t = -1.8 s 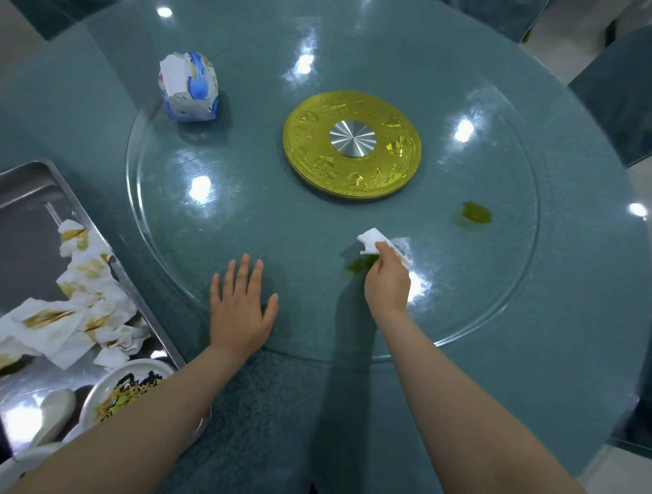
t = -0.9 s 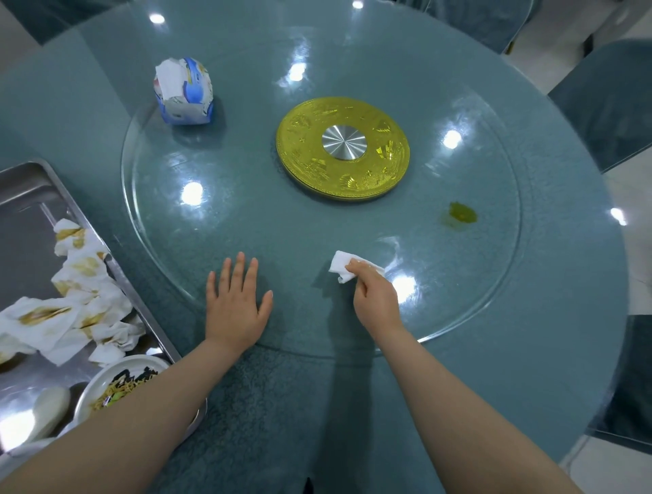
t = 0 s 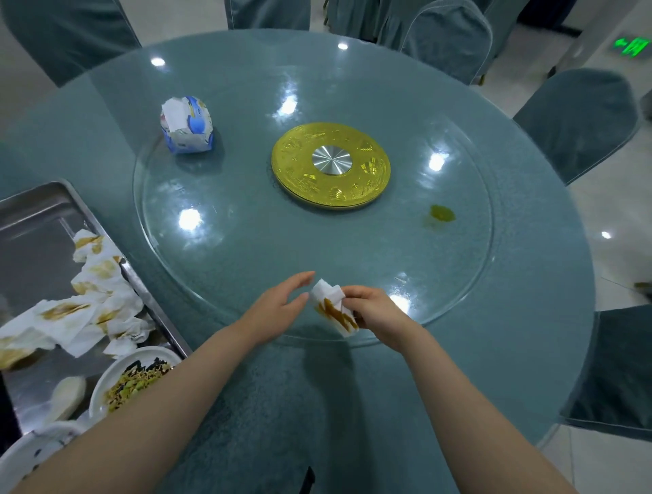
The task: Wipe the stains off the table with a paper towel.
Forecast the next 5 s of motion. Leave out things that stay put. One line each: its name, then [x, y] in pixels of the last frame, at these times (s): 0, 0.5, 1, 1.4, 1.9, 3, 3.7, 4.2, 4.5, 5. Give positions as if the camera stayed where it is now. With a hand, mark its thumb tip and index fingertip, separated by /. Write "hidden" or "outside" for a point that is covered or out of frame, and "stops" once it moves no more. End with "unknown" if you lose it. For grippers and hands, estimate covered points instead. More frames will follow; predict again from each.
white paper towel: [334, 308] [333, 331] [320, 338] [329, 327] [333, 302] [395, 237] [335, 262] [350, 268] [403, 251] [371, 233]
left hand: [306, 295]/[312, 273] [329, 312]/[325, 314] [307, 310]/[306, 315] [318, 305]/[314, 311] [326, 331]/[344, 301] [289, 304]/[274, 278] stops
right hand: [346, 306]/[328, 298] [342, 323]/[323, 319] [336, 333]/[327, 336] [342, 326]/[336, 325] [345, 296]/[339, 297] [373, 254]/[392, 232] [309, 294]/[328, 260] [327, 308]/[343, 267] [383, 268]/[402, 247] [364, 257]/[368, 231]

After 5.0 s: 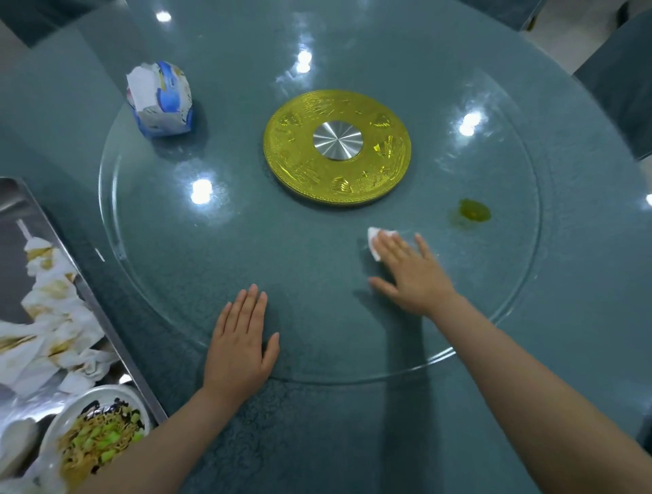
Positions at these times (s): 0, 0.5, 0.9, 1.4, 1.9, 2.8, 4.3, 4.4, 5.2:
white paper towel: [381, 242] [382, 267] [392, 282] [394, 307] [359, 329] [157, 351] hidden hidden hidden
glass turntable with gold center: [334, 156] [334, 156] [334, 156] [333, 156] [331, 159] [331, 164] [323, 168] stops
blue and white tissue pack: [160, 99] [160, 99] [160, 99] [150, 121] [141, 175] [205, 260] [220, 306] [220, 306] [223, 297]
left hand: [273, 332]/[258, 297] [278, 334]/[262, 298] [283, 335]/[266, 300] [319, 351]/[293, 315] [349, 340]/[349, 339] [130, 359]/[136, 358] [146, 345]/[147, 321] [170, 345]/[171, 315] [189, 359]/[191, 312]
right hand: [370, 275]/[378, 237] [373, 303]/[380, 261] [356, 308]/[395, 275] [403, 333]/[399, 313] [371, 338]/[369, 333] [274, 393]/[279, 342] [284, 364]/[279, 321] [272, 359]/[256, 320] [244, 385]/[223, 382]

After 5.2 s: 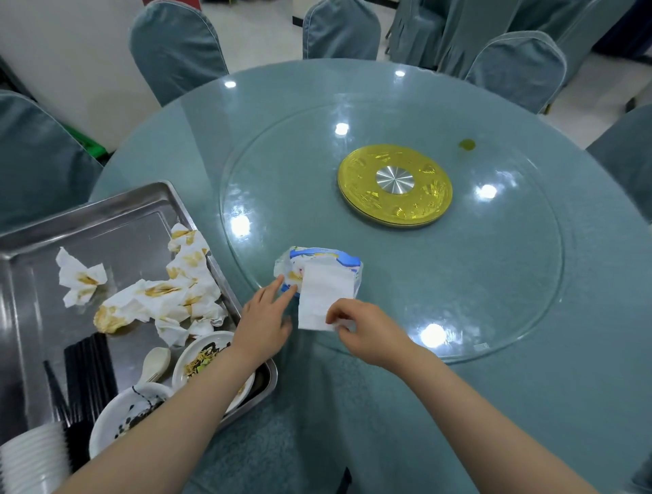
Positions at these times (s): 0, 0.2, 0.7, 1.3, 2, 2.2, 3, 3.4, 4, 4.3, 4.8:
white paper towel: [326, 293] [329, 363] [324, 314] [324, 314] [381, 275] [397, 288] [384, 312] [371, 318] [387, 312] [400, 316] [403, 304]
blue and white tissue pack: [320, 272] [320, 276] [314, 269] [315, 269] [318, 274] [319, 274] [274, 226] [266, 197] [271, 160] [278, 144] [302, 122]
left hand: [287, 318]/[292, 283] [286, 317]/[292, 284] [285, 319]/[292, 286] [286, 320]/[293, 288] [322, 358]/[335, 327] [316, 362]/[321, 338] [362, 326]/[359, 284] [345, 304]/[359, 307] [350, 321]/[351, 295] [323, 327]/[309, 292] [332, 316]/[322, 282]
right hand: [343, 325]/[328, 321] [338, 346]/[318, 331] [337, 282]/[319, 267] [337, 285]/[325, 280] [406, 265]/[399, 247] [424, 281]/[417, 273] [402, 297]/[397, 295] [418, 319]/[393, 317] [405, 312]/[405, 316] [415, 314]/[412, 310] [421, 305]/[419, 304]

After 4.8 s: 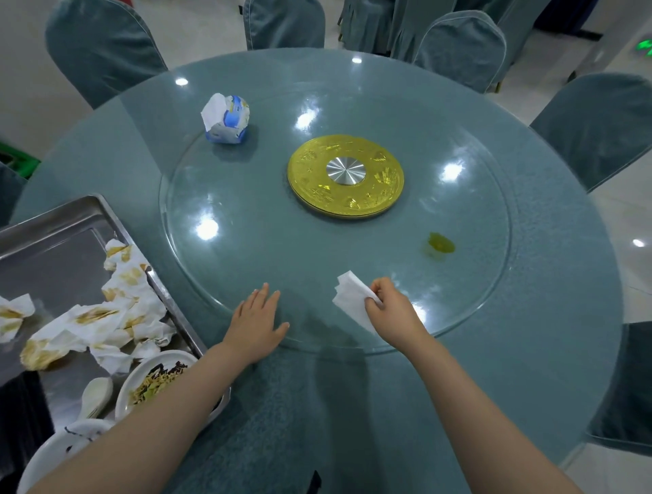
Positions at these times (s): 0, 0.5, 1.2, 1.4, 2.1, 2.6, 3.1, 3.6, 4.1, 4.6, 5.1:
white paper towel: [354, 299] [400, 254] [369, 248] [368, 251] [350, 265] [348, 298] [346, 324] [346, 343] [335, 346] [351, 325] [359, 308]
blue and white tissue pack: [226, 119] [255, 101] [289, 89] stops
left hand: [287, 319]/[275, 285] [313, 313]/[304, 280] [283, 284]/[267, 262] [276, 280]/[262, 259] [269, 279]/[258, 259] [267, 280]/[259, 258] [300, 308]/[302, 286] [326, 327]/[320, 330] [316, 324]/[318, 330] [327, 344]/[343, 331] [310, 338]/[325, 309]
right hand: [372, 298]/[370, 297] [416, 263]/[401, 258] [382, 259]/[372, 245] [367, 261]/[361, 249] [353, 271]/[346, 261] [353, 304]/[344, 295] [354, 315]/[345, 328] [353, 326]/[344, 338] [358, 349]/[351, 355] [363, 324]/[354, 321] [374, 298]/[373, 290]

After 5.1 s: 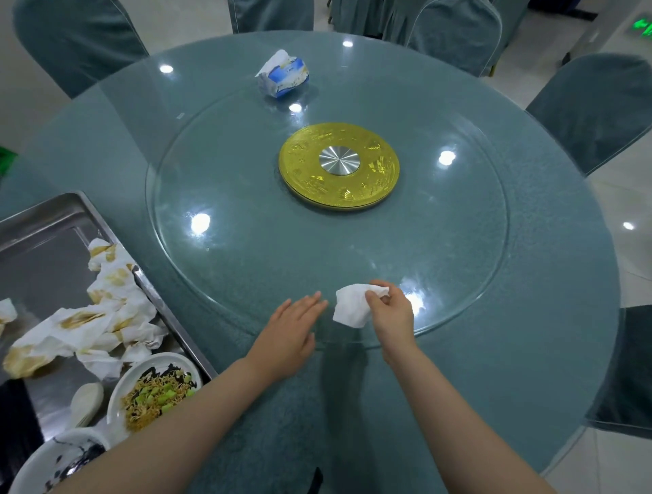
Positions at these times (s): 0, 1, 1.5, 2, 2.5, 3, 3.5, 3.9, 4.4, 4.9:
white paper towel: [357, 304] [365, 270] [345, 299] [320, 202] [374, 211] [371, 297] [361, 299] [356, 301] [238, 315] [37, 309]
left hand: [306, 336]/[321, 305] [290, 323]/[295, 297] [297, 326]/[302, 298] [291, 324]/[298, 297] [295, 326]/[300, 298] [293, 324]/[298, 298] [289, 321]/[296, 295] [282, 352]/[287, 315] [196, 365]/[194, 326] [23, 414]/[8, 374]
right hand: [371, 293]/[370, 284] [341, 303]/[357, 271] [323, 336]/[337, 303] [295, 228]/[315, 205] [350, 233]/[371, 214] [356, 321]/[362, 300] [378, 318]/[367, 315] [376, 309]/[361, 307] [254, 319]/[241, 322] [66, 310]/[47, 316]

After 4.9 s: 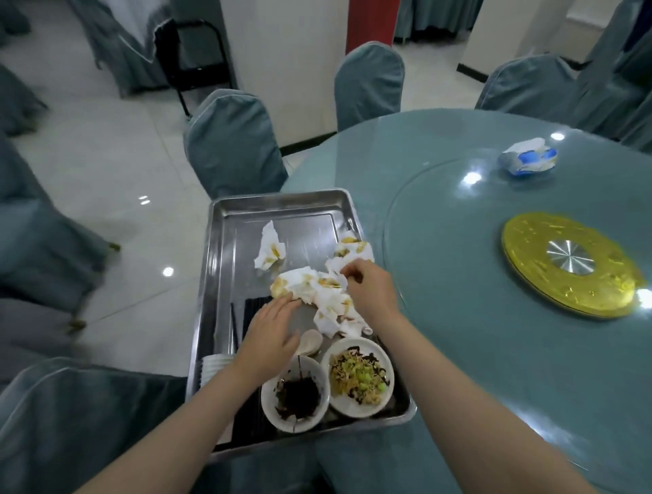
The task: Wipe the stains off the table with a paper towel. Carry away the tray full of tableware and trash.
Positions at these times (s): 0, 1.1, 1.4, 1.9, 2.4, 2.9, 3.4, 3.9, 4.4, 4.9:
metal tray of tableware and trash: [290, 311] [293, 309] [294, 311] [290, 313] [233, 318] [76, 356] outside outside [38, 282] [62, 240]
left hand: [298, 329]/[299, 297] [214, 329]/[198, 304] [212, 335]/[199, 310] [197, 344]/[190, 317] [89, 406]/[104, 381] outside outside outside outside outside
right hand: [353, 277]/[341, 274] [349, 318]/[367, 294] [358, 324]/[375, 303] [363, 326]/[372, 307] [321, 306]/[315, 306] [155, 325]/[137, 318] outside outside [11, 273]/[15, 251] [41, 206]/[48, 191]

